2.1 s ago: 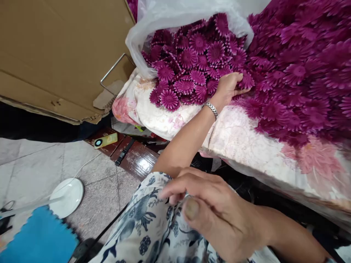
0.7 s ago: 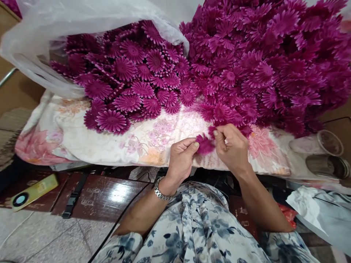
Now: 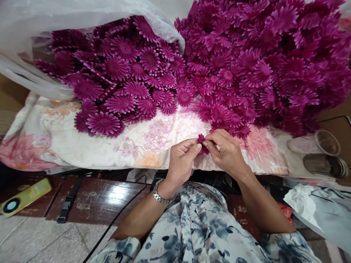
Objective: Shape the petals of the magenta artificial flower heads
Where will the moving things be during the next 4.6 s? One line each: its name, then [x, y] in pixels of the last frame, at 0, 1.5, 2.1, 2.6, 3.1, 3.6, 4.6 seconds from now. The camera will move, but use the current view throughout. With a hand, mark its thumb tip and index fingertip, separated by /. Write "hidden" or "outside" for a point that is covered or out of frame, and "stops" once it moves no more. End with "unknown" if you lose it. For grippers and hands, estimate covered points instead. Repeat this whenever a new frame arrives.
left hand: [207, 145]/[205, 143] [208, 144]/[202, 153] [211, 142]/[207, 151] [209, 142]/[206, 140] [202, 146]/[206, 142] [205, 141]/[209, 141] [205, 144]/[202, 129]
right hand: [205, 141]/[205, 145] [209, 147]/[213, 156] [210, 148]/[211, 147] [220, 145]/[220, 141] [203, 143]/[207, 141] [207, 142]/[208, 142] [208, 138]/[206, 138]

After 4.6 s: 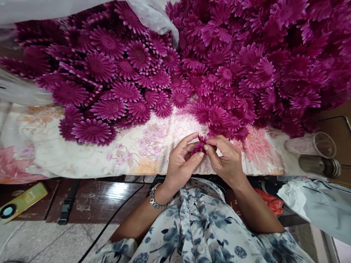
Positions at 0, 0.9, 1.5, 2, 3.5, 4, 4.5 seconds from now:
magenta artificial flower head: [200, 145] [198, 146] [201, 150] [198, 151] [188, 140] [197, 143] [199, 144]
magenta flower petal layer: hidden hidden hidden hidden [241, 145] [280, 109] hidden
left hand: [204, 152]/[201, 135] [203, 151]/[204, 150] [201, 149]/[203, 143] [197, 152]/[196, 140] [186, 142]/[182, 133] [195, 144]/[193, 136] [204, 146]/[201, 134]
right hand: [207, 145]/[205, 146] [199, 147]/[203, 148] [208, 148]/[205, 152] [207, 149]/[205, 156] [237, 149]/[240, 139] [269, 119]/[274, 108] [208, 149]/[205, 144]

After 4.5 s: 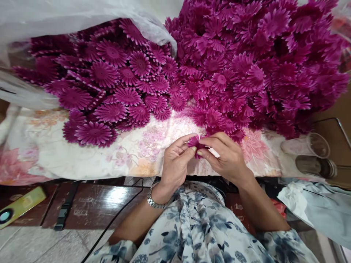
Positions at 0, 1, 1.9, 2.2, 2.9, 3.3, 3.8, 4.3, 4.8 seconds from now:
magenta artificial flower head: [195, 145] [196, 159] hidden hidden hidden [189, 148] [185, 145] [193, 148] [191, 147]
left hand: [200, 146]/[197, 135] [197, 152]/[196, 137] [188, 126]/[206, 124] [179, 121]/[199, 106] [180, 118]/[195, 113] [175, 124]/[191, 124] [162, 121]/[180, 123] [198, 148]/[196, 142] [192, 150]/[194, 139]
right hand: [203, 149]/[201, 145] [200, 153]/[200, 149] [187, 127]/[180, 104] [160, 136]/[171, 96] [184, 137]/[179, 92] [208, 119]/[191, 110] [191, 156]/[190, 142] [200, 144]/[197, 136] [195, 150]/[194, 150]

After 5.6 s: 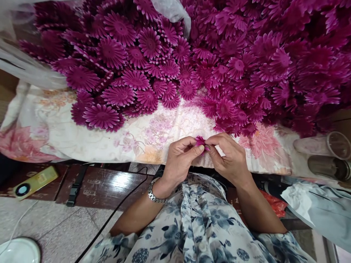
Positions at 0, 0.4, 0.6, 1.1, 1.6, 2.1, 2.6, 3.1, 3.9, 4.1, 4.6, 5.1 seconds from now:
magenta artificial flower head: [201, 142] [203, 146] [204, 145] [203, 141] [207, 142] [208, 143] [208, 147] [208, 145] [205, 144] [206, 142] [208, 148] [208, 149]
magenta flower petal layer: hidden hidden hidden [225, 136] [228, 138] [271, 116] hidden hidden hidden hidden hidden hidden
left hand: [208, 146]/[203, 149] [208, 148]/[204, 150] [205, 146]/[203, 149] [207, 142]/[199, 145] [209, 143]/[202, 145] [209, 145]/[204, 144] [213, 147]/[206, 151] [207, 145]/[203, 149] [208, 148]/[210, 148] [206, 146]/[204, 148] [215, 153]/[211, 152] [209, 147]/[206, 151]
right hand: [209, 145]/[205, 147] [211, 147]/[209, 151] [218, 141]/[217, 145] [230, 136]/[230, 135] [234, 137]/[232, 136] [257, 123]/[260, 116] [213, 146]/[210, 149] [217, 143]/[217, 147] [213, 148]/[207, 145] [210, 149]/[209, 138] [213, 150]/[216, 149] [222, 147]/[216, 142]

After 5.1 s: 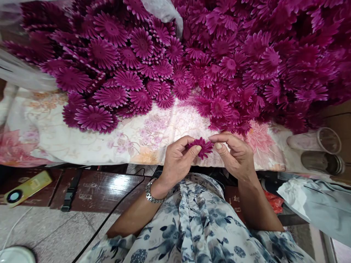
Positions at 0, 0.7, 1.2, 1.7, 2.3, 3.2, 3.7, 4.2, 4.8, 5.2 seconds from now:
magenta artificial flower head: [202, 148] [197, 142] [202, 142] [198, 145] [197, 150] [199, 142] [199, 149] [202, 155] [201, 144] [200, 150]
left hand: [203, 145]/[200, 150] [193, 136]/[193, 152] [202, 142]/[197, 155] [201, 143]/[196, 152] [195, 143]/[192, 158] [194, 144]/[194, 154] [200, 151]/[199, 162] [199, 154]/[194, 166] [199, 148]/[199, 159] [200, 150]/[195, 163]
right hand: [216, 145]/[210, 141] [214, 146]/[210, 145] [207, 156]/[208, 144] [204, 153]/[204, 151] [202, 153]/[203, 153] [250, 122]/[253, 111] [207, 151]/[206, 153] [214, 150]/[215, 156] [236, 132]/[240, 125] [206, 151]/[206, 156]

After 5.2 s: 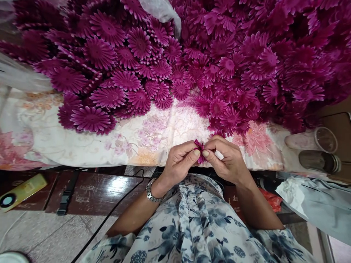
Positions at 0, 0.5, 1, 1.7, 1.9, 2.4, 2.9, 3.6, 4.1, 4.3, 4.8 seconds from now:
magenta artificial flower head: [199, 150] [196, 153] [197, 147] [203, 147] [209, 147] [214, 149] [208, 156] [199, 145] [202, 148] [207, 148] [194, 142]
magenta flower petal layer: hidden [220, 140] [225, 134] [225, 134] [225, 134] [225, 134] [225, 134] hidden hidden hidden hidden
magenta flower petal layer: hidden hidden hidden hidden hidden hidden hidden [219, 143] [216, 146] [216, 150] [230, 141]
left hand: [200, 151]/[195, 163] [190, 150]/[193, 160] [199, 151]/[196, 160] [188, 152]/[202, 153] [186, 151]/[197, 149] [196, 155]/[202, 156] [204, 155]/[202, 163] [192, 145]/[191, 150] [200, 149]/[199, 152] [208, 152]/[207, 153] [195, 139]/[190, 142]
right hand: [205, 152]/[206, 156] [239, 135]/[237, 140] [203, 153]/[203, 153] [205, 152]/[206, 152] [211, 148]/[211, 148] [209, 150]/[218, 155] [201, 162]/[211, 162] [228, 144]/[229, 141] [208, 152]/[217, 153] [203, 157]/[215, 159] [236, 139]/[239, 139]

